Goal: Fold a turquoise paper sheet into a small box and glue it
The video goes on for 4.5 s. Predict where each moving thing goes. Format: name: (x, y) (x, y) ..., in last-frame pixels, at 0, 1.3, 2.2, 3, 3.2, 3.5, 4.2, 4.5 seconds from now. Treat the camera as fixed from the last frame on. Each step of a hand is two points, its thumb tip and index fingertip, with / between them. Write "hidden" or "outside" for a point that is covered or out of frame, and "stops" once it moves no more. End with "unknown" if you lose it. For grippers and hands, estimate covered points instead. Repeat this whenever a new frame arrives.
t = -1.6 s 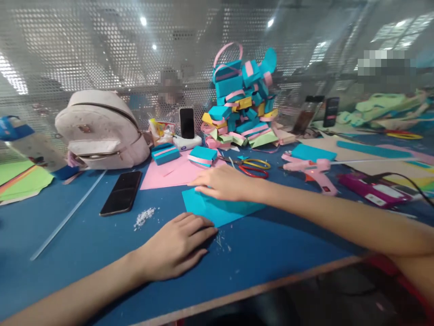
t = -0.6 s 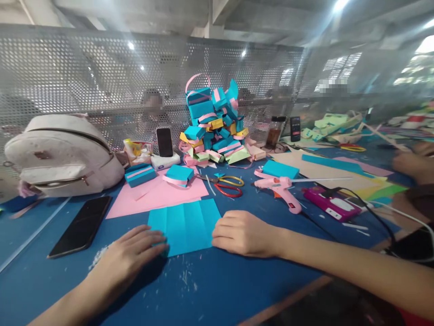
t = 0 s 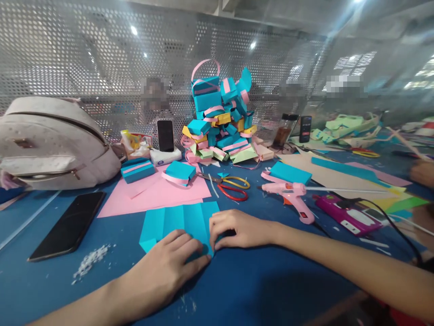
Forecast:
left hand: (198, 269)/(213, 259) (190, 271)/(213, 256) (191, 274)/(213, 260) (195, 277)/(216, 256) (193, 272)/(218, 256) (191, 269)/(219, 252) (186, 268)/(220, 253) (183, 267)/(221, 252)
right hand: (215, 251)/(215, 253) (206, 239)/(212, 238) (206, 238)/(211, 238) (206, 238)/(210, 236) (206, 238)/(212, 235) (207, 233)/(212, 230) (228, 245)/(214, 242) (236, 230)/(224, 229)

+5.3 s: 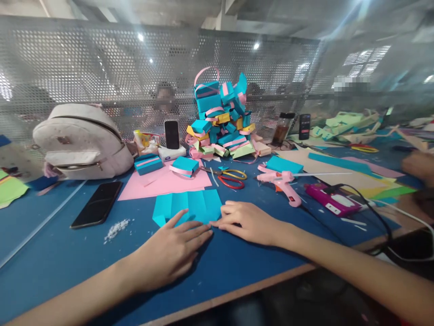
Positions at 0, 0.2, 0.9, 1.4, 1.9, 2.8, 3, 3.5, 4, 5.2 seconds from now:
creased turquoise paper sheet: (188, 206) (187, 208) (187, 212) (193, 212) (197, 214) (199, 218) (200, 219) (199, 218) (203, 220) (191, 201)
left hand: (196, 250)/(218, 234) (202, 260)/(219, 237) (162, 227)/(173, 218) (162, 233)/(161, 240) (164, 242)/(172, 239) (160, 264)/(182, 248) (152, 253)/(172, 247) (186, 239)/(196, 227) (187, 245)/(200, 217) (180, 226)/(191, 201)
right hand: (219, 225)/(215, 228) (220, 221)/(217, 226) (222, 216)/(212, 203) (227, 219)/(229, 224) (232, 231)/(229, 229) (237, 247)/(225, 243) (240, 244)/(228, 248) (213, 223)/(207, 216) (197, 201)/(196, 195) (198, 187)/(195, 182)

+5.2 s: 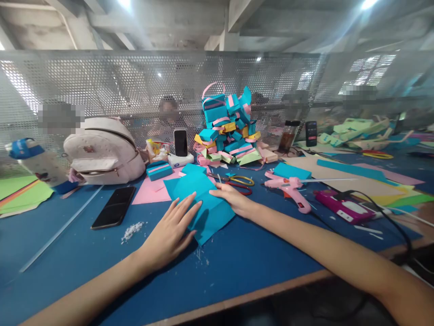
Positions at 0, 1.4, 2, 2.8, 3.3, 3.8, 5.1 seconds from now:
creased turquoise paper sheet: (202, 205) (203, 203) (202, 204) (202, 206) (202, 207) (202, 206) (215, 184)
large black smartphone: (115, 206) (118, 207) (116, 206) hidden hidden (123, 201) (119, 203)
left hand: (192, 228)/(202, 204) (122, 194)/(123, 188) (90, 219)/(97, 220) unknown
right hand: (209, 191)/(205, 186) (211, 188)/(210, 187) (211, 189)/(208, 188) (211, 189)/(207, 188) (210, 189)/(208, 187) (210, 189)/(208, 188) (220, 178)/(214, 176)

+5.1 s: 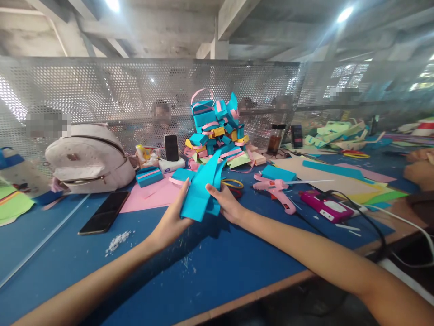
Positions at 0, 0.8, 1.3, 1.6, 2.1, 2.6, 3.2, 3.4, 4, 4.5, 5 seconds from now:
creased turquoise paper sheet: (202, 190) (170, 172) (178, 190) (188, 207) (189, 207) (189, 203) (189, 201) (189, 199) (190, 196) (194, 190) (196, 187)
left hand: (200, 211)/(189, 178) (137, 170)/(139, 166) (149, 177)/(151, 174) (163, 185)/(163, 181) (172, 198)/(170, 186) (171, 199)/(169, 194) (168, 200)/(171, 195) (168, 200)/(171, 193) (158, 193)/(174, 198) (149, 189)/(161, 185) (165, 184)/(165, 184)
right hand: (206, 184)/(201, 182) (202, 186)/(211, 196) (217, 163)/(212, 159) (208, 189)/(206, 186) (203, 190)/(210, 193) (204, 193)/(216, 191) (206, 192)/(207, 189) (206, 193)/(206, 190) (216, 170)/(216, 170) (215, 170)/(226, 165) (217, 163)/(214, 168)

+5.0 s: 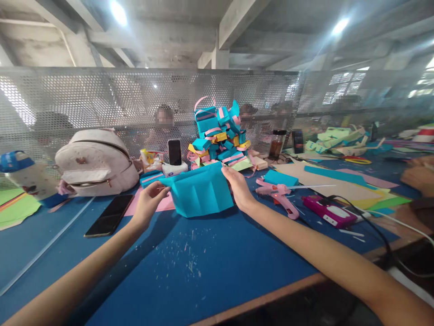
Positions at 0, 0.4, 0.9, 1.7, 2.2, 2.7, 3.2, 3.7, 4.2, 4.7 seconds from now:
creased turquoise paper sheet: (200, 190) (196, 197) (198, 201) (197, 205) (198, 203) (200, 211) (202, 217) (205, 217) (202, 217) (200, 219)
left hand: (171, 187)/(170, 187) (169, 193)/(167, 182) (175, 202)/(175, 201) (171, 218)/(169, 219) (177, 222)/(170, 234) (179, 225)/(167, 243) (169, 234)/(180, 221) (184, 252)/(202, 234) (186, 257)/(202, 236) (187, 260)/(201, 236)
right hand: (221, 167)/(218, 172) (217, 181)/(215, 183) (223, 179)/(220, 181) (224, 215)/(218, 210) (224, 214)/(232, 220) (225, 217)/(242, 219) (227, 223)/(243, 226) (229, 222)/(247, 224) (220, 262)/(202, 233) (220, 264)/(202, 232)

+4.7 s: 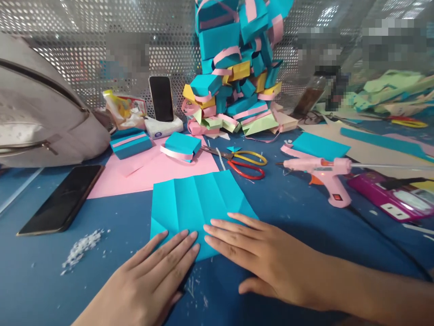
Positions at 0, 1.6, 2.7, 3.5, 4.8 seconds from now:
creased turquoise paper sheet: (201, 213) (202, 219) (205, 217) (209, 219) (208, 226)
right hand: (236, 292)/(205, 242) (237, 296)/(207, 251) (270, 281)/(248, 251) (288, 267)/(270, 245) (231, 320)/(205, 270)

